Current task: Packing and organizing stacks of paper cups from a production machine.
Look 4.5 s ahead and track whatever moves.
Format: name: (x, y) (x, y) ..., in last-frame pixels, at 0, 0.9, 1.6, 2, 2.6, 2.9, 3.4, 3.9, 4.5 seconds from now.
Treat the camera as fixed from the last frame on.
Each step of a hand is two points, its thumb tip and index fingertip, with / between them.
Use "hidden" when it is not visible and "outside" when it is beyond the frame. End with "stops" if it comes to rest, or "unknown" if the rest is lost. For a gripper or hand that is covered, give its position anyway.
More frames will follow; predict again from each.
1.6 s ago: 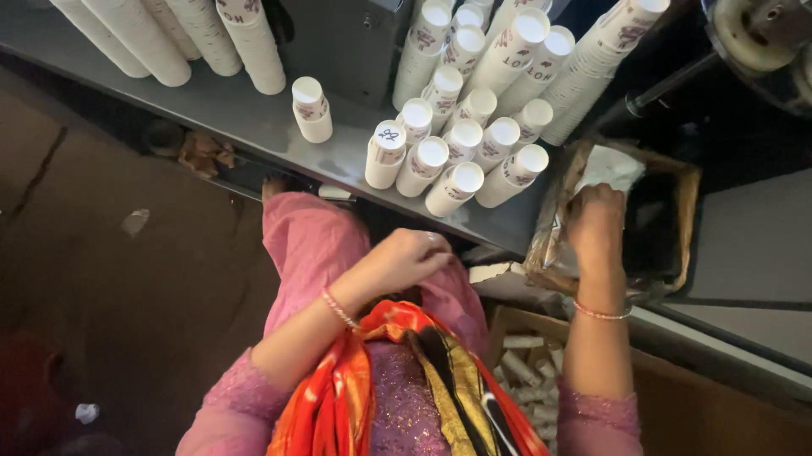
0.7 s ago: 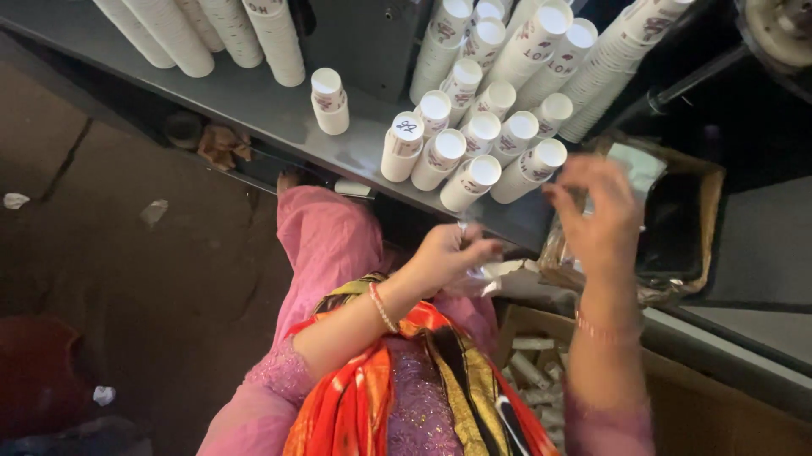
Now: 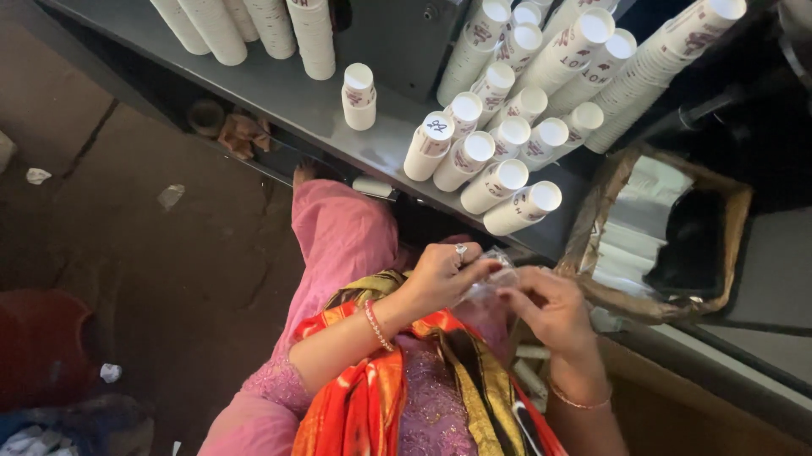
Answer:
clear plastic sleeve: (492, 276) (504, 284) (464, 307) (510, 306) hidden hidden hidden hidden hidden
short stack of paper cups: (521, 209) (521, 209) (474, 285) (495, 322) hidden hidden hidden hidden hidden
clear plastic sleeve: hidden hidden hidden hidden hidden (604, 237) (585, 266) (604, 301) (575, 226)
left hand: (494, 267)/(477, 275) (509, 341)/(509, 333) (470, 238)/(472, 231) (522, 291)/(524, 268) (516, 274)/(512, 272) (497, 260)/(495, 258) (567, 235)/(572, 228) (506, 232)/(513, 231) (516, 224)/(520, 226)
right hand: (507, 300)/(509, 283) (509, 251)/(514, 259) (504, 232)/(504, 228) (571, 251)/(578, 249) (636, 211)/(632, 210) (621, 223)/(616, 209) (611, 292)/(604, 288) (554, 241)/(546, 249) (547, 188)/(550, 189)

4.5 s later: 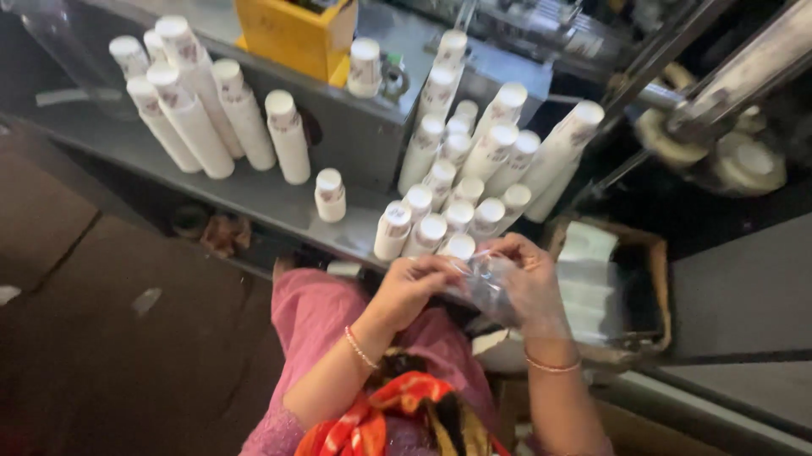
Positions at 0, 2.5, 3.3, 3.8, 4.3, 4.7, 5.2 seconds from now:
long stack of paper cups: hidden hidden (484, 265) (487, 273) (489, 256) (484, 255) (528, 255)
left hand: (456, 292)/(461, 293) (417, 242)/(425, 252) (438, 306)/(429, 280) (439, 303)/(432, 283) (433, 280)/(429, 285) (437, 279)/(437, 295) (426, 282)/(419, 295)

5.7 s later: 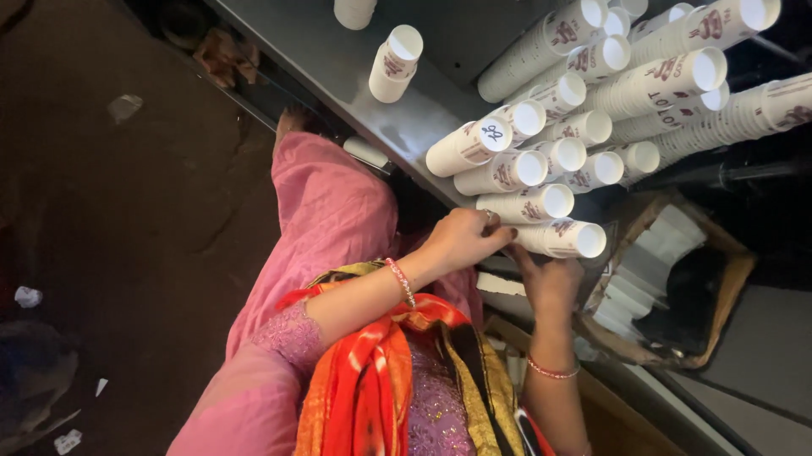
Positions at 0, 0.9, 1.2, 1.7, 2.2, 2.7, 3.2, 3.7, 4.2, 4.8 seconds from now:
short stack of paper cups: (558, 238) (552, 234) (578, 207) stops
few nested paper cups: hidden (628, 217) (587, 190) stops
clear plastic sleeve: hidden hidden hidden hidden hidden hidden hidden (679, 214) (543, 279) (567, 297)
left hand: (511, 234)/(490, 237) (531, 256)/(512, 259) (522, 249)/(499, 250) (518, 248)/(498, 258) (512, 245)/(499, 259) (506, 245)/(494, 259) (507, 244)/(492, 258) (518, 249)/(500, 260) (546, 265)/(546, 264) (566, 269)/(547, 276)
right hand: (514, 246)/(536, 233) (615, 225)/(653, 213) (651, 228)/(661, 219) (740, 277)/(743, 274) (738, 274)/(743, 275) (729, 252)/(728, 252) (735, 245)/(732, 240) (676, 231)/(681, 221) (544, 299)/(552, 298) (650, 240)/(670, 210)

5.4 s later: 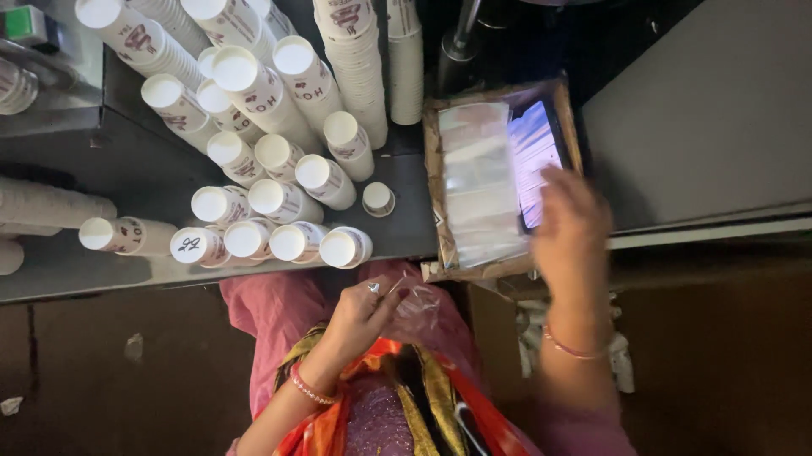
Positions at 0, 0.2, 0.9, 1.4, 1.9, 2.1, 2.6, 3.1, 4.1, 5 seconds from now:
clear plastic sleeve: (425, 310) (423, 311) (366, 339) (340, 345) (342, 342) (340, 343) (342, 343) (343, 343) stops
smartphone: (538, 158) (538, 158) (517, 158) (527, 171) (523, 171) (521, 172) (521, 172) (520, 175) (521, 178) (520, 185)
left hand: (399, 294)/(397, 296) (403, 297)/(410, 286) (350, 320)/(341, 330) (324, 330)/(328, 327) (329, 326)/(326, 331) (327, 326)/(327, 330) (328, 325)/(328, 328) (331, 326)/(325, 333) stops
right hand: (524, 205)/(518, 181) (564, 181)/(566, 162) (517, 161)/(528, 156) (542, 187)/(549, 180) (542, 183)/(546, 179) (540, 183)/(543, 180) (540, 183)/(545, 179) stops

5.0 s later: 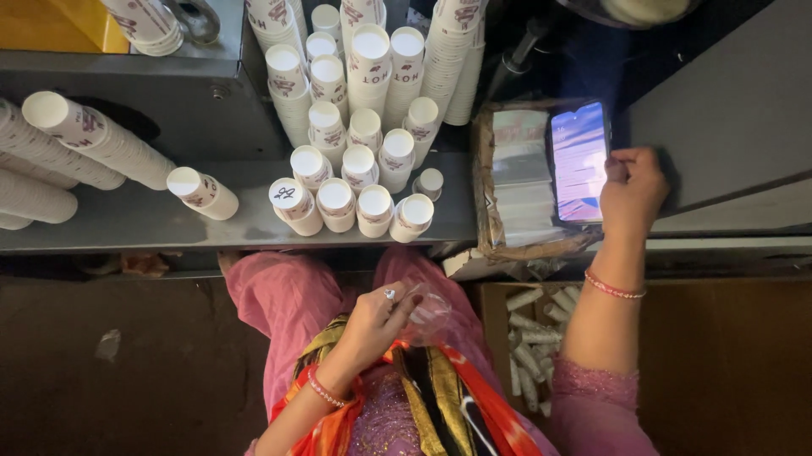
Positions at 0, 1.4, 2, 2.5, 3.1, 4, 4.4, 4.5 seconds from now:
short stack of paper cups: (411, 218) (411, 218) (411, 218) (411, 218) (411, 218) (402, 371) (488, 324) (544, 348)
clear plastic sleeve: (429, 314) (420, 329) (410, 331) (413, 333) (422, 269) (412, 344) (486, 322) (544, 348)
smartphone: (580, 163) (538, 217) stops
left hand: (415, 298)/(407, 304) (378, 299)/(392, 297) (389, 285)/(387, 296) (389, 298)/(393, 286) (393, 266)/(398, 265) (430, 340)/(430, 299) (395, 289)/(394, 278) (349, 258)/(348, 248)
right hand: (611, 159)/(617, 153) (432, 315)/(425, 307) (438, 313)/(433, 329) (436, 300)/(432, 309) (430, 221)/(433, 218) (434, 277)/(438, 272) (487, 314)/(487, 292) (511, 304)/(515, 290)

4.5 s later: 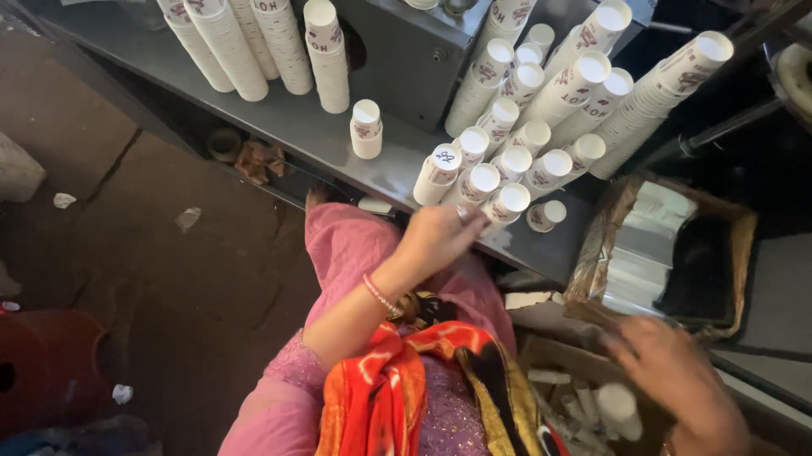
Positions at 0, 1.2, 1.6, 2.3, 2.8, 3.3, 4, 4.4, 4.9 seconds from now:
short stack of paper cups: (548, 172) (548, 172) (550, 188) (542, 235) (542, 235) (542, 235) (542, 235) (501, 301) (518, 340)
clear plastic sleeve: hidden (459, 291) (472, 295) (493, 301) (506, 330) (515, 332) (567, 268) (496, 307) (522, 324)
left hand: (493, 233)/(493, 225) (482, 252)/(480, 245) (506, 237)/(513, 224) (496, 247)/(512, 248) (501, 282)/(505, 275) (496, 285)/(499, 276) (513, 254)/(518, 256) (482, 267)/(486, 262) (525, 328)/(535, 297)
right hand: (601, 354)/(610, 343) (539, 224)/(543, 216) (559, 201)/(570, 190) (508, 311)/(511, 297) (533, 327)/(535, 336) (536, 300)/(529, 305) (580, 240)/(584, 239) (525, 255)/(529, 250) (592, 272)/(602, 270)

